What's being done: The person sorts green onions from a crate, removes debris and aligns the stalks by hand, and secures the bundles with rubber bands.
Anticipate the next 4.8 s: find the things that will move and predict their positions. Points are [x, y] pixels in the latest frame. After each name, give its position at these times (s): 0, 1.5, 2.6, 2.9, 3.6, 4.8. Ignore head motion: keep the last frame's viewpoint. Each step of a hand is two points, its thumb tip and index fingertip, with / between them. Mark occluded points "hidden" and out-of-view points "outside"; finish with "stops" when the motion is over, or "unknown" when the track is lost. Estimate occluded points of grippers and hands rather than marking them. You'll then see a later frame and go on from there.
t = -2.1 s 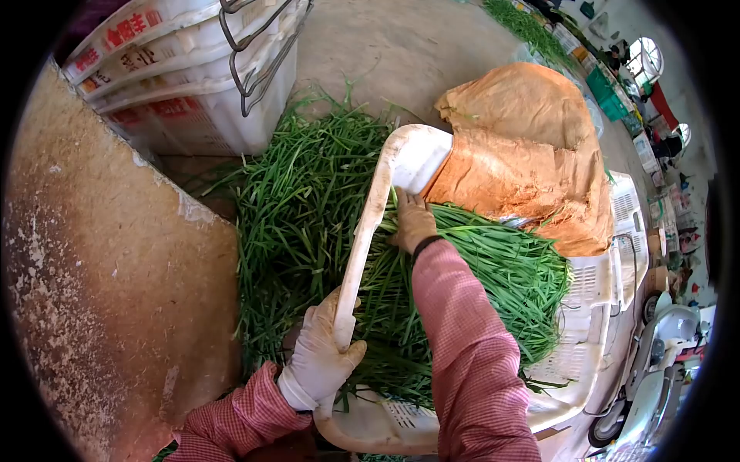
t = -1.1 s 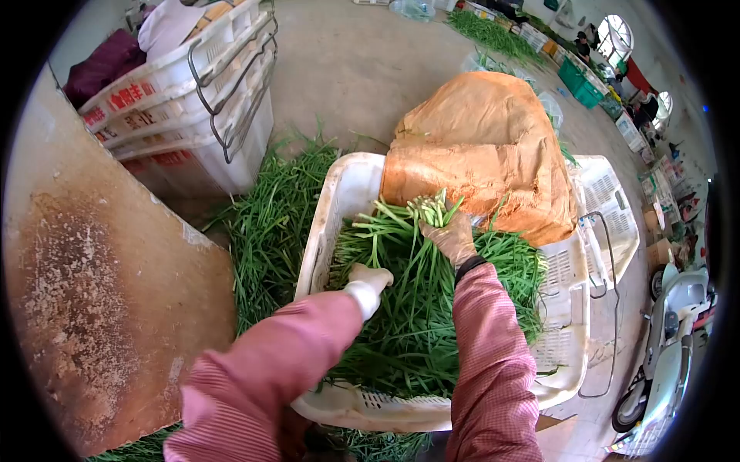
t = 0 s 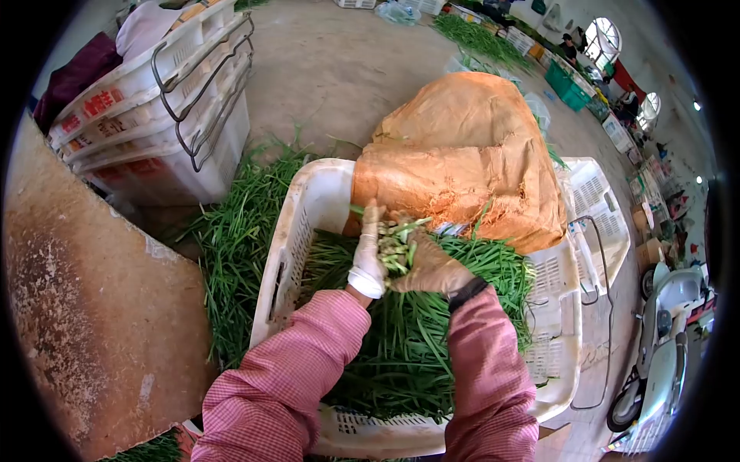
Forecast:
large bunch of green onions: [402, 277] [475, 267] hidden hidden hidden outside
left hand: [374, 208]/[388, 209] [353, 265]/[349, 263] unknown
right hand: [387, 289]/[395, 214] [524, 244]/[521, 226] unknown

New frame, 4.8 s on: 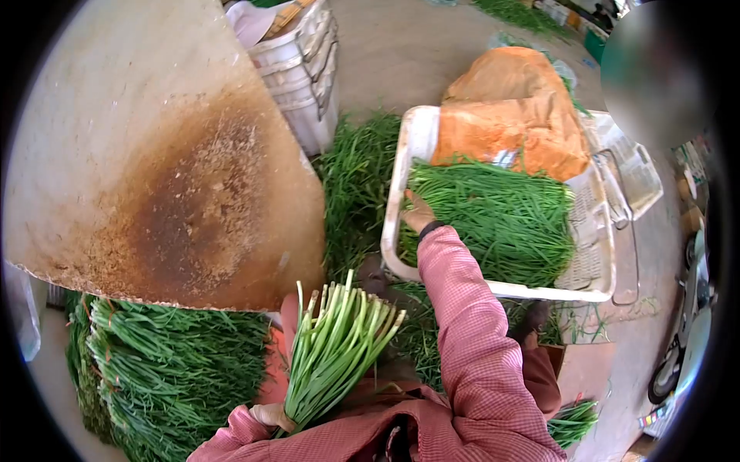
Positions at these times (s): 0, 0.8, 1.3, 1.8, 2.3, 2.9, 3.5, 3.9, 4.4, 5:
large bunch of green onions: [330, 358] [352, 392] [337, 381] [324, 367] [321, 366] [328, 366] [336, 375] [345, 385] [351, 397] [356, 388]
small handful of green onion stalks: hidden [470, 397] [630, 330] [419, 404] [412, 363] [391, 396] [476, 379] [509, 351] [504, 358] [498, 367]
left hand: [313, 422]/[324, 395] [362, 413]/[362, 375] [321, 453]/[333, 429] [324, 447]/[333, 422] [316, 448]/[326, 425] [322, 448]/[331, 426] [326, 445]/[334, 425] [321, 445]/[328, 425] stops
right hand: [401, 207]/[405, 191] [449, 365]/[454, 322] [672, 341]/[670, 318] [385, 410]/[410, 354] [384, 380]/[401, 334] [367, 409]/[367, 387] [446, 374]/[454, 361] [489, 339]/[495, 336] [385, 395]/[388, 367] [516, 338]/[513, 328]

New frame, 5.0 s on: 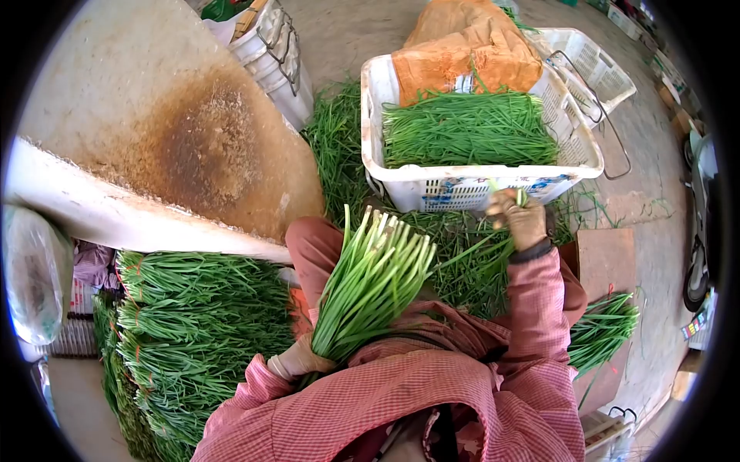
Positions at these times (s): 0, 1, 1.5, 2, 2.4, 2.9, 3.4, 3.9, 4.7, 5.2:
large bunch of green onions: [365, 289] [358, 273] [360, 271] [354, 163] [391, 252] [419, 289] [398, 282] [393, 285] stops
small handful of green onion stalks: [497, 231] [488, 235] [483, 238] hidden hidden hidden hidden hidden hidden hidden
left hand: [340, 367]/[345, 344] [347, 347]/[343, 326] [342, 350]/[342, 327] [336, 269]/[347, 236] [326, 316]/[327, 260] [389, 331]/[413, 290] [381, 303]/[389, 288] [357, 292]/[374, 290] [352, 292]/[372, 285] [349, 295]/[368, 285]
right hand: [501, 193]/[496, 188] [400, 253]/[399, 253] [495, 195]/[489, 189] [454, 136]/[431, 143] [437, 183]/[401, 166] [436, 212]/[389, 230] [418, 277]/[429, 264] [544, 214]/[537, 213] [428, 279]/[434, 257] [523, 241]/[536, 212]

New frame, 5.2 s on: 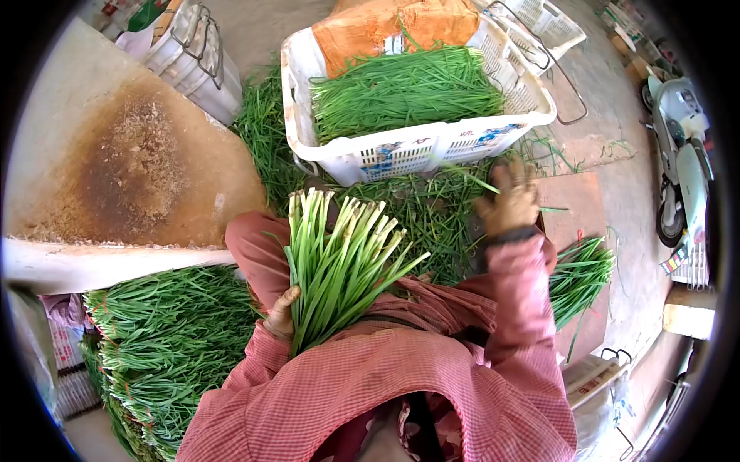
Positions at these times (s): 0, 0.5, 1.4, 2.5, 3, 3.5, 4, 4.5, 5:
large bunch of green onions: [338, 271] [359, 273] [356, 270] [344, 277] [344, 278] [343, 276] [354, 277] [353, 289] [361, 270]
left hand: [296, 291]/[316, 274] [347, 331]/[349, 290] [347, 326]/[340, 290] [305, 307]/[335, 287] [315, 316]/[332, 294] [307, 311]/[330, 291] [331, 321]/[338, 289] [331, 331]/[360, 284] [363, 308]/[373, 278]
right hand: [474, 201]/[485, 168] [476, 190]/[482, 172] [459, 188]/[457, 180] [408, 244]/[415, 231] [500, 189]/[506, 176] [456, 197]/[458, 197] [398, 272]/[376, 220] [371, 256]/[361, 229] [468, 161]/[467, 151]

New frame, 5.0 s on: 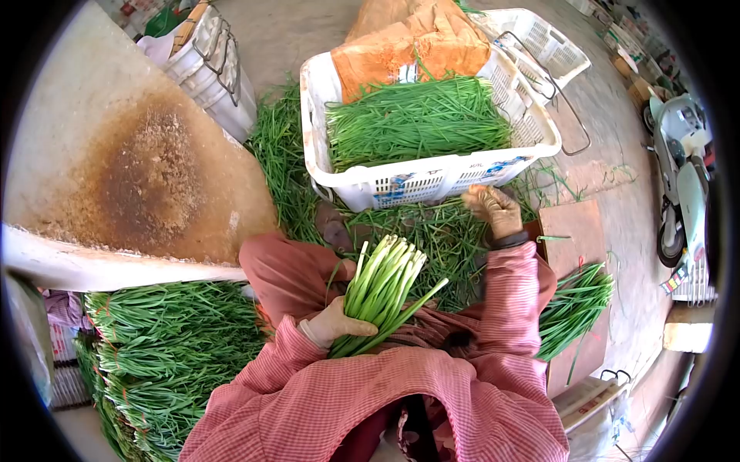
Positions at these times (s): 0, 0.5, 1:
large bunch of green onions: [376, 295] [376, 291] [376, 313]
right hand: [478, 194]/[477, 184] [428, 274]/[417, 231] [388, 283]/[368, 249]

